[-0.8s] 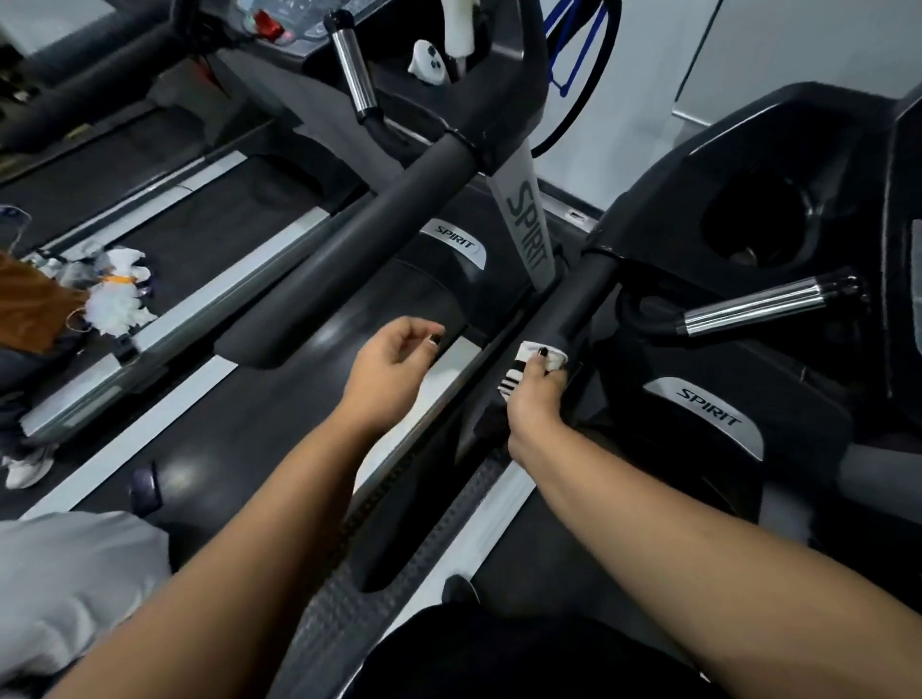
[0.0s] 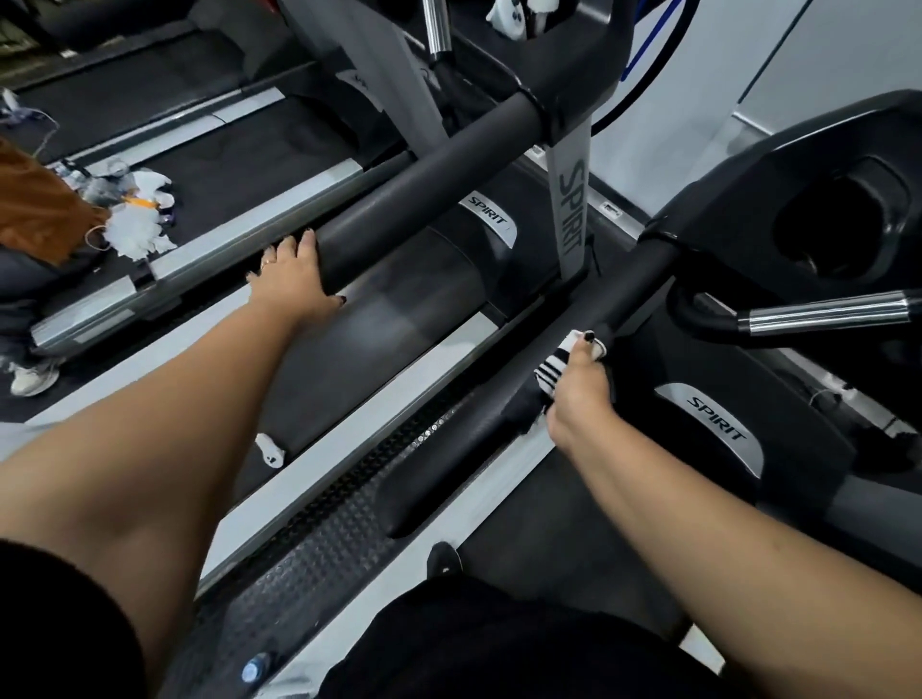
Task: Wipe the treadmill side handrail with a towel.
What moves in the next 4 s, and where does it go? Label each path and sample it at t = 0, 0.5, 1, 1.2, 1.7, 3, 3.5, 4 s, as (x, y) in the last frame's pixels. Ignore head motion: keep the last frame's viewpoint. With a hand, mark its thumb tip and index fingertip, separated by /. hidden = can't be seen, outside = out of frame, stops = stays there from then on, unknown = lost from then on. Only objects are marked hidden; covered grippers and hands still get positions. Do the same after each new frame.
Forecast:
black and white striped towel: (559, 369) (439, 483) (510, 413) (455, 466) (598, 295) (522, 352) (391, 483) (555, 348)
left hand: (344, 297)/(304, 232) (350, 306)/(303, 229) (356, 310)/(304, 230) (359, 316)/(304, 230) (366, 317)/(305, 232) (359, 291)/(304, 234) (359, 304)/(303, 237) (459, 308)/(458, 295)
right hand: (579, 337)/(563, 351) (471, 425)/(415, 460) (522, 364)/(500, 390) (444, 415)/(430, 446) (566, 316)/(574, 285) (477, 385)/(495, 403) (397, 521)/(384, 521) (559, 370)/(534, 367)

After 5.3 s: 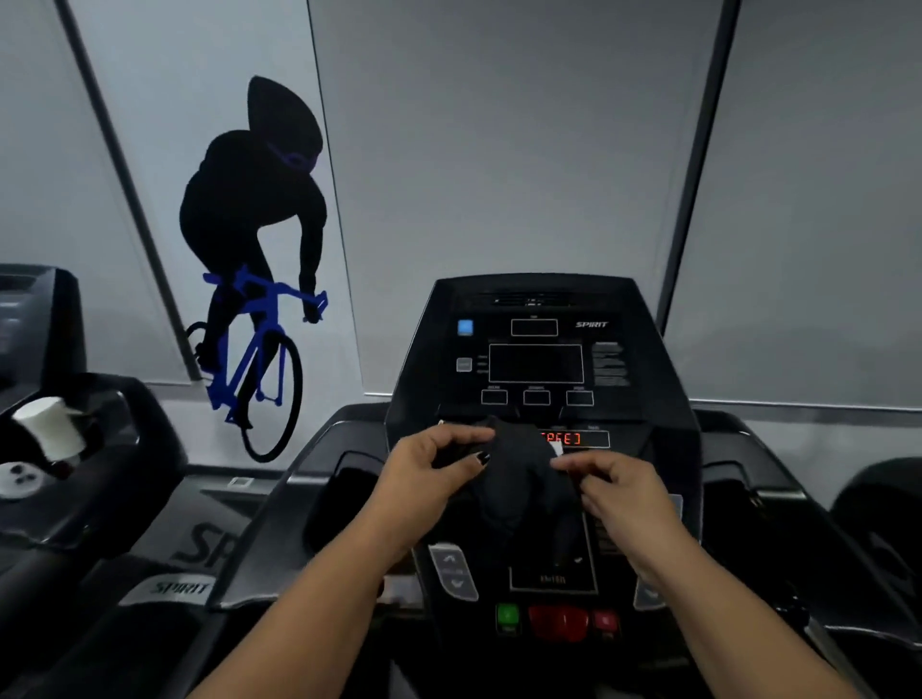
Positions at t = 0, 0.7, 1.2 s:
black and white striped towel: (521, 483) (532, 344) (547, 361)
left hand: (483, 459)/(495, 435) (492, 364)/(514, 318) (502, 373)/(528, 339)
right hand: (582, 487)/(550, 469) (583, 349)/(569, 328) (595, 379)/(580, 360)

